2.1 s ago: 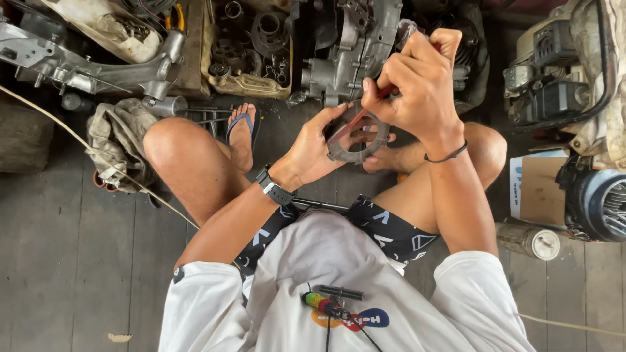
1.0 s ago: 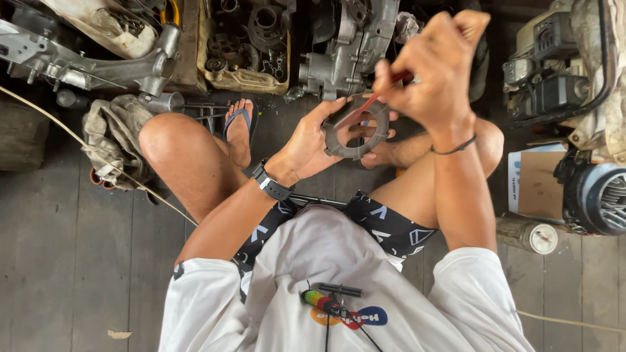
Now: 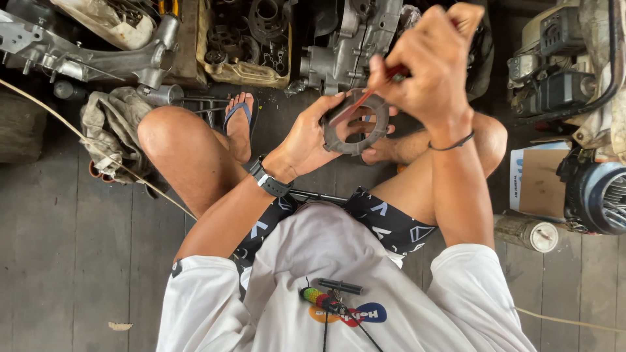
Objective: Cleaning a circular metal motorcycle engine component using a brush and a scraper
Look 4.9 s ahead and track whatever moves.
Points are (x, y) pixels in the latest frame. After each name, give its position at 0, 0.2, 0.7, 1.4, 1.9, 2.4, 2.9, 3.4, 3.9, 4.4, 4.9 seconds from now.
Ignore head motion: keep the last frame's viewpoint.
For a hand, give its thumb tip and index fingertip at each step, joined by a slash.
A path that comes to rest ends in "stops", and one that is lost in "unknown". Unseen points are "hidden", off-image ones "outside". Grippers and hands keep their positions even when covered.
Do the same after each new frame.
red toothbrush: (387, 80) (387, 81) (401, 68) (383, 77) (396, 67) (374, 81) (396, 65) (390, 69) (380, 76) (399, 64) (385, 69)
left hand: (338, 93)/(379, 97) (338, 93)/(376, 96) (337, 90)/(383, 89) (337, 92)/(372, 93) (335, 92)/(380, 89) (333, 91)/(359, 93) (334, 86)/(379, 82) (335, 88)/(376, 87) (334, 89)/(369, 85) (333, 88)/(378, 85) (334, 90)/(379, 87)
right hand: (374, 52)/(400, 74) (376, 53)/(400, 75) (397, 37)/(419, 58) (369, 51)/(395, 71) (389, 37)/(411, 62) (362, 59)/(380, 78) (385, 35)/(407, 51) (380, 38)/(405, 59) (369, 53)/(391, 72) (391, 34)/(415, 55) (375, 42)/(397, 58)

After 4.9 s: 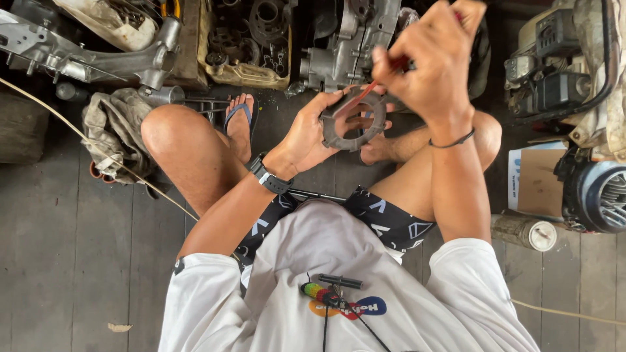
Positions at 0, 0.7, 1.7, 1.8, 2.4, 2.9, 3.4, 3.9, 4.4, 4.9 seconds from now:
red toothbrush: (386, 72) (399, 68) (382, 72) (378, 78) (376, 80) (388, 73) (378, 75) (380, 78) (394, 69) (374, 84)
left hand: (337, 93)/(380, 90) (337, 94)/(372, 87) (332, 93)/(370, 85) (333, 94)/(368, 89) (333, 93)/(369, 90) (333, 92)/(377, 88) (333, 92)/(369, 85) (333, 93)/(367, 88) (335, 92)/(379, 87) (334, 94)/(367, 89)
right hand: (377, 46)/(398, 62) (391, 42)/(414, 60) (375, 47)/(397, 63) (369, 50)/(390, 70) (366, 53)/(389, 74) (384, 42)/(403, 60) (363, 50)/(389, 66) (361, 53)/(391, 67) (383, 36)/(410, 58) (362, 56)/(386, 77)

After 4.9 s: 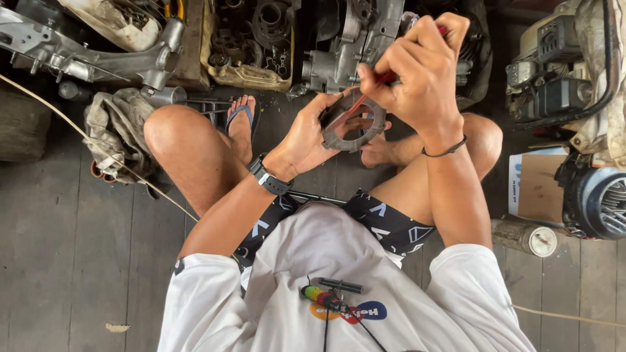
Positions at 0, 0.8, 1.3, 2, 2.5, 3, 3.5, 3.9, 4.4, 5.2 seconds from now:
red toothbrush: (376, 85) (399, 64) (382, 75) (392, 65) (375, 78) (393, 63) (374, 76) (383, 68) stops
left hand: (335, 95)/(369, 91) (335, 92)/(379, 87) (334, 96)/(374, 87) (333, 93)/(378, 88) (332, 93)/(365, 87) (332, 90)/(375, 83) (328, 91)/(360, 82) (332, 88)/(374, 82) (328, 88)/(367, 79) (329, 88)/(368, 79)
right hand: (364, 57)/(388, 78) (389, 32)/(416, 56) (369, 49)/(395, 64) (382, 33)/(409, 59) (357, 49)/(386, 71) (384, 33)/(407, 55) (356, 48)/(383, 70) (370, 40)/(393, 57) stops

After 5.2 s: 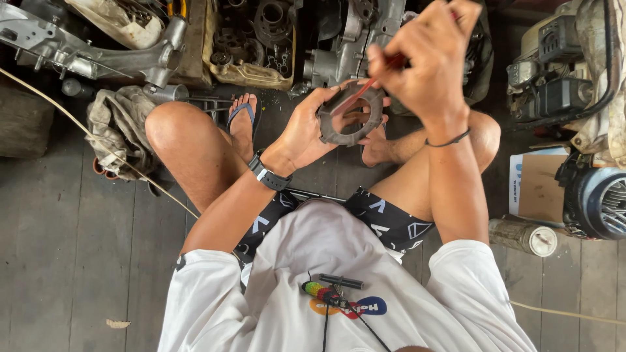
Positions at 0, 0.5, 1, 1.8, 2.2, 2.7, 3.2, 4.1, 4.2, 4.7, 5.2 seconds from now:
red toothbrush: (384, 69) (378, 73) (388, 65) (365, 73) (365, 72) (381, 60) (365, 71) (373, 63) (364, 70) (379, 57) (373, 66)
left hand: (333, 89)/(372, 80) (330, 90)/(365, 81) (332, 87)/(375, 82) (326, 85)/(357, 77) (325, 85)/(356, 78) (325, 80)/(367, 76) (323, 85)/(353, 77) (321, 82)/(361, 75) (325, 84)/(353, 77) (324, 80)/(367, 77) (323, 85)/(362, 75)
right hand: (373, 43)/(394, 58) (364, 46)/(389, 66) (376, 33)/(399, 51) (353, 46)/(374, 64) (353, 43)/(374, 62) (376, 29)/(395, 48) (354, 42)/(373, 61) (364, 34)/(383, 50) (352, 42)/(371, 61) (373, 27)/(391, 45) (356, 40)/(381, 57)

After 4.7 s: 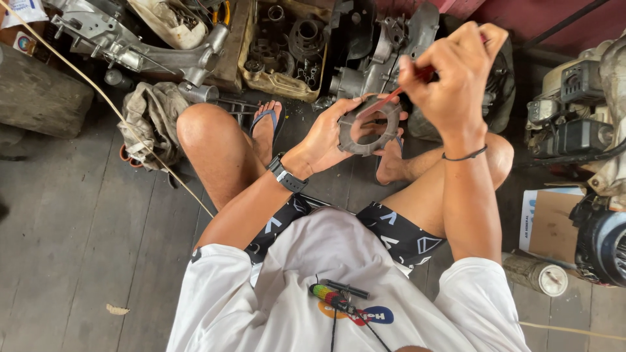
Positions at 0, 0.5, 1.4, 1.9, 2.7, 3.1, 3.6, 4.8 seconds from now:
grey metal clutch plate ring: (369, 125) (369, 125) (366, 131) (358, 162) (330, 194) (340, 203) (343, 211) (326, 206)
red toothbrush: (411, 82) (405, 88) (395, 96) (380, 123) (378, 182) (373, 198) (365, 215) (351, 220)
left hand: (357, 96)/(396, 99) (356, 100)/(393, 96) (356, 105)/(385, 103) (336, 139)/(370, 128) (295, 186)/(331, 148) (305, 195)/(346, 155) (306, 196)/(351, 169) (287, 200)/(325, 152)
right hand: (408, 55)/(424, 72) (392, 63)/(413, 81) (383, 71)/(405, 89) (364, 95)/(388, 114) (384, 191)/(386, 179) (381, 211)/(379, 203) (375, 223)/(370, 222) (360, 224)/(350, 224)

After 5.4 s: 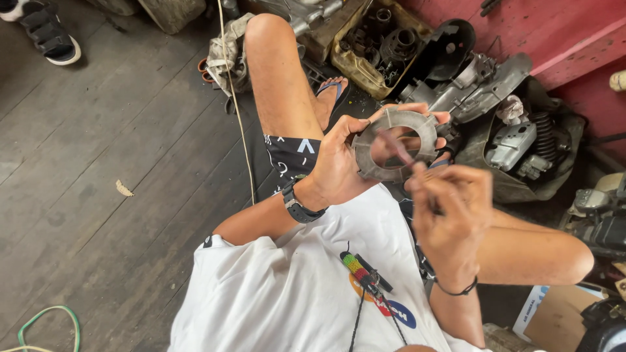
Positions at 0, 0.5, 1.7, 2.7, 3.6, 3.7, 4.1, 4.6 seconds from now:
grey metal clutch plate ring: (395, 146) (400, 147) (419, 164) (442, 173) (463, 190) (465, 194) (476, 204) (478, 205)
red toothbrush: (415, 167) (423, 166) (427, 188) (458, 202) (457, 218) (481, 219) (468, 230) (468, 233)
left hand: (366, 124)/(426, 106) (374, 124)/(431, 109) (394, 137)/(448, 134) (418, 147)/(470, 144) (443, 160)/(499, 167) (448, 165)/(502, 171) (461, 158)/(515, 185) (463, 166)/(518, 189)
right hand: (414, 174)/(417, 181) (425, 176)/(426, 175) (428, 201)/(432, 201) (459, 215)/(464, 209) (459, 224)/(465, 222) (482, 226)/(487, 225) (470, 240)/(474, 238) (470, 245)/(474, 238)

